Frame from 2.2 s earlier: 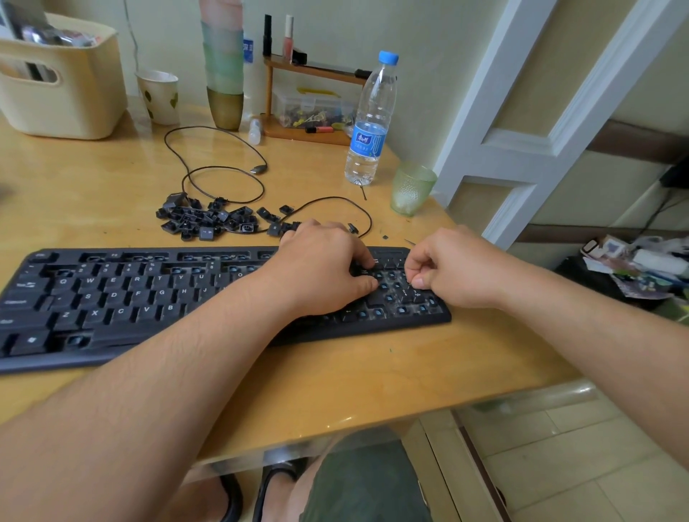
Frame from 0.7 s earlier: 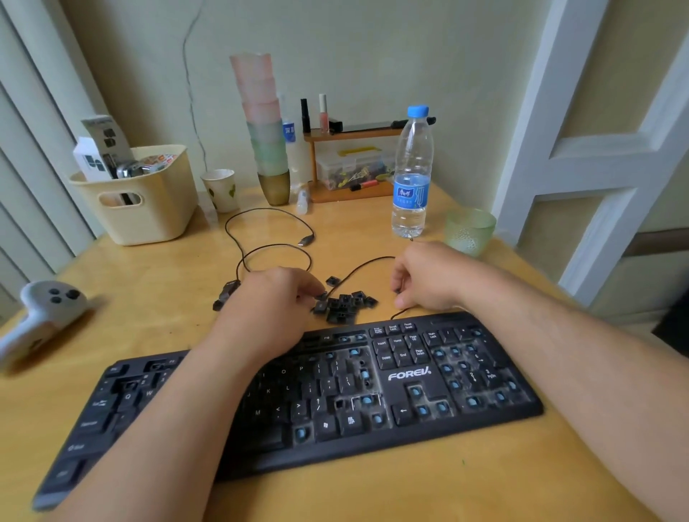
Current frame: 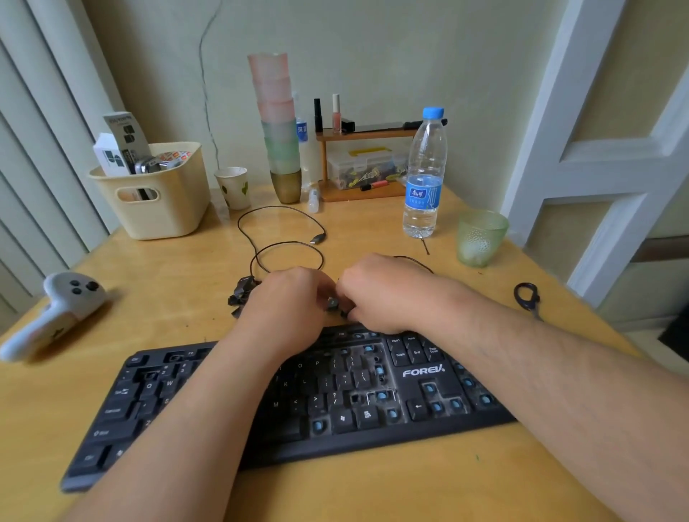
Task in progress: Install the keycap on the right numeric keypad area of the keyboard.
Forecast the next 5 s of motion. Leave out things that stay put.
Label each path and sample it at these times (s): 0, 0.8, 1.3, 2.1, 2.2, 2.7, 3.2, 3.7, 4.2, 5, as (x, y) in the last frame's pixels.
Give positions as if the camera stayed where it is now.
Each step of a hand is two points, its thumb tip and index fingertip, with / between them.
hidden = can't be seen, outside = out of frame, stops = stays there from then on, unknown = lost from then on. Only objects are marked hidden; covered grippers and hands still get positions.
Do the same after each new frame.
long black Enter keycap: (369, 272) (374, 245) (370, 247) (358, 254) (358, 254) (362, 272) (431, 303) (539, 386) (532, 381) (533, 388)
left hand: (317, 298)/(341, 294) (356, 252)/(370, 238) (365, 260)/(368, 234) (345, 250)/(351, 235) (344, 251)/(351, 240) (360, 264)/(367, 266) (404, 313)/(414, 287) (434, 341)/(457, 327) (429, 335)/(449, 324) (427, 331)/(447, 323)
right hand: (354, 307)/(354, 311) (380, 246)/(377, 239) (373, 254)/(364, 231) (359, 272)/(359, 232) (359, 276)/(360, 233) (361, 292)/(362, 261) (433, 326)/(426, 299) (546, 411)/(526, 374) (536, 400)/(518, 368) (521, 396)/(520, 384)

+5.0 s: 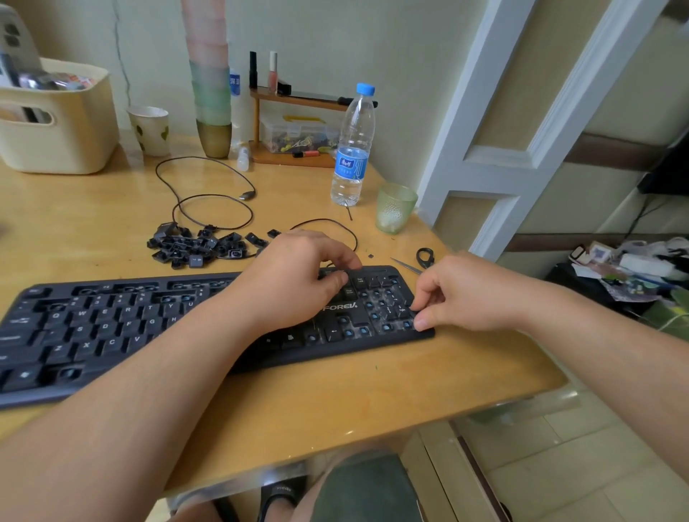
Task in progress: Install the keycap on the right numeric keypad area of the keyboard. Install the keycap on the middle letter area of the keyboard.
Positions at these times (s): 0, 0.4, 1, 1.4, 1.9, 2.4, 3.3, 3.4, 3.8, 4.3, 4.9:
black Ctrl keycap: hidden hidden hidden hidden hidden hidden hidden hidden hidden (273, 226) (217, 211)
left hand: (346, 271)/(362, 264) (347, 270)/(363, 262) (342, 266)/(357, 255) (338, 266)/(354, 256) (338, 265)/(353, 254) (312, 245)/(331, 240) (269, 257)/(265, 245) (268, 257)/(263, 246) (262, 248)/(268, 245) (257, 244)/(261, 232) (221, 234)/(213, 197)
right hand: (412, 324)/(412, 315) (420, 320)/(432, 325) (419, 319)/(430, 313) (422, 319)/(426, 316) (420, 309)/(419, 309) (424, 276)/(423, 277) (282, 257)/(281, 245) (282, 256)/(282, 245) (281, 256)/(281, 248) (276, 228)/(274, 228) (217, 224)/(215, 203)

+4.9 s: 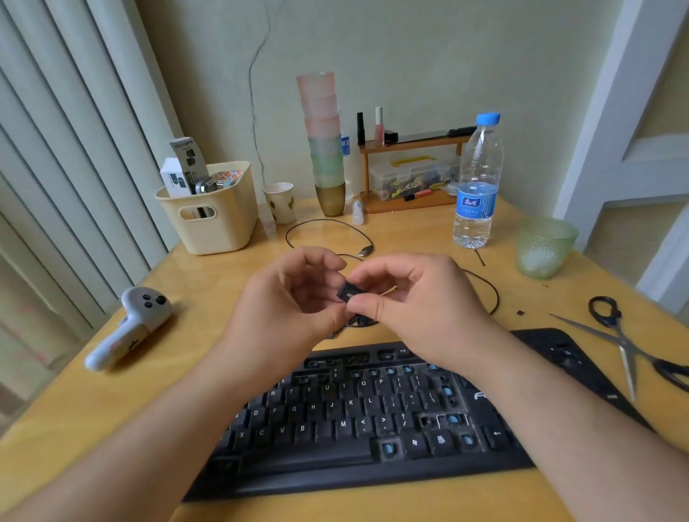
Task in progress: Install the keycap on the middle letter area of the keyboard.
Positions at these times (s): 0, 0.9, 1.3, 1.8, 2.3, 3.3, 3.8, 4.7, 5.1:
black Ctrl keycap: (348, 292) (347, 305) (357, 299) (345, 313) (446, 385) (468, 432) (467, 438) (473, 444) (473, 439)
left hand: (352, 314)/(342, 277) (331, 305)/(350, 285) (340, 309)/(355, 303) (335, 321)/(340, 313) (384, 369)/(400, 363) (417, 460)/(427, 435) (414, 459)/(421, 432) (362, 410)/(364, 386) (350, 407)/(359, 387)
right hand: (348, 305)/(346, 286) (343, 324)/(332, 290) (341, 327)/(353, 295) (354, 324)/(344, 306) (438, 396)/(434, 380) (464, 439)/(464, 426) (464, 445)/(482, 433) (482, 421)/(474, 417) (468, 434)/(464, 432)

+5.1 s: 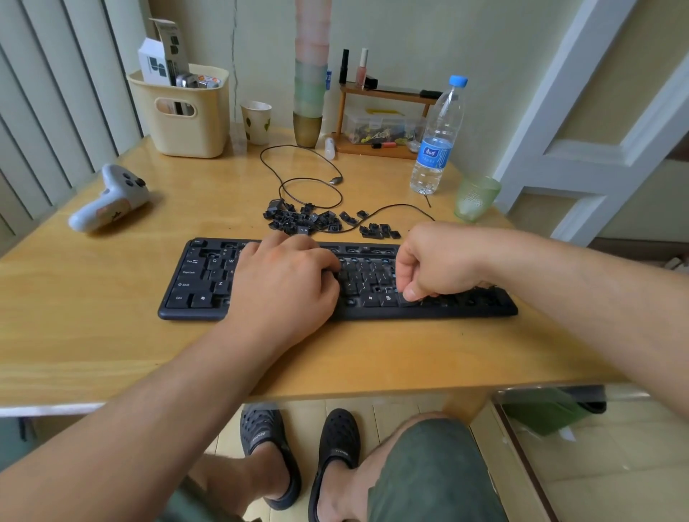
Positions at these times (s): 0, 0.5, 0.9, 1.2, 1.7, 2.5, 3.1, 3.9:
left hand: (328, 270)/(333, 263) (373, 306)/(376, 286) (388, 322)/(407, 296) (384, 320)/(404, 293) (384, 319)/(401, 295) (267, 210)/(289, 208) (268, 211)/(282, 207) (286, 203)/(292, 203)
right hand: (407, 295)/(405, 293) (405, 296)/(400, 299) (406, 294)/(400, 295) (403, 291)/(399, 295) (404, 296)/(407, 293) (323, 229)/(303, 222) (304, 227)/(303, 223) (294, 211)/(290, 190)

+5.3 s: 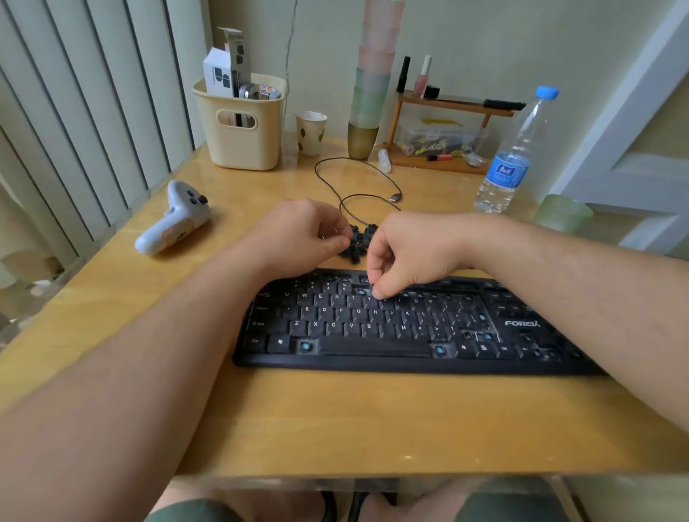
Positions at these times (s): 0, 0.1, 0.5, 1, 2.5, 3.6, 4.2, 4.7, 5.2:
small black function keycap: hidden hidden hidden hidden (381, 230) (388, 219) (376, 226) (310, 251) (299, 274)
left hand: (346, 238)/(349, 236) (346, 239)/(349, 237) (348, 242)/(350, 238) (349, 244)/(353, 239) (369, 234)/(374, 220) (380, 227)/(394, 207) (372, 233)/(363, 202) (290, 222)/(307, 221) (291, 228)/(304, 226)
right hand: (372, 294)/(378, 288) (373, 293)/(380, 287) (374, 293)/(375, 286) (374, 286)/(377, 285) (389, 234)/(385, 229) (396, 226)/(395, 198) (377, 235)/(375, 233) (312, 256)/(314, 258) (296, 273)/(298, 271)

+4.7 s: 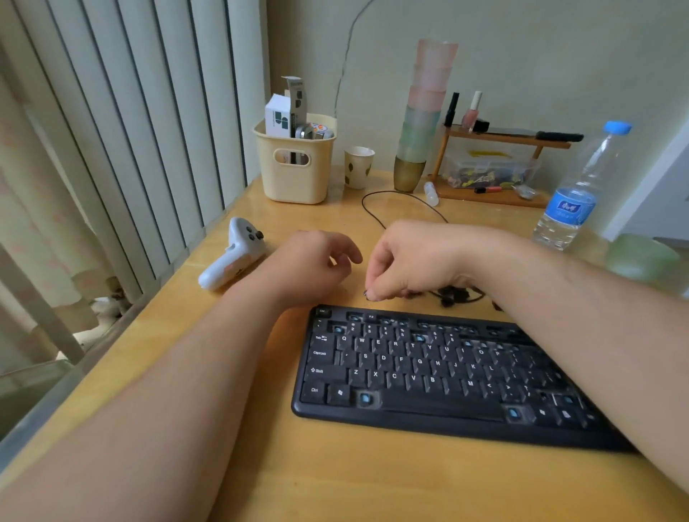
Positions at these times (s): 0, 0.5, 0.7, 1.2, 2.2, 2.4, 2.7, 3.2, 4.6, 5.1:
small black function keycap: (367, 293) (355, 316) (352, 317) (352, 317) (353, 317) (354, 315) (353, 316) (353, 316) hidden hidden
left hand: (344, 261)/(360, 260) (345, 266)/(359, 265) (345, 271)/(361, 266) (340, 268)/(357, 269) (322, 255)/(337, 242) (324, 255)/(339, 244) (334, 256)/(349, 246) (366, 264)/(380, 258) (456, 277)/(445, 252) (444, 274)/(451, 245)
right hand: (370, 299)/(371, 300) (352, 316)/(354, 313) (350, 317)/(354, 314) (351, 314)/(354, 313) (357, 318)/(353, 315) (361, 312)/(355, 308) (431, 271)/(429, 268) (400, 290)/(399, 279) (461, 262)/(448, 243) (449, 275)/(445, 247)

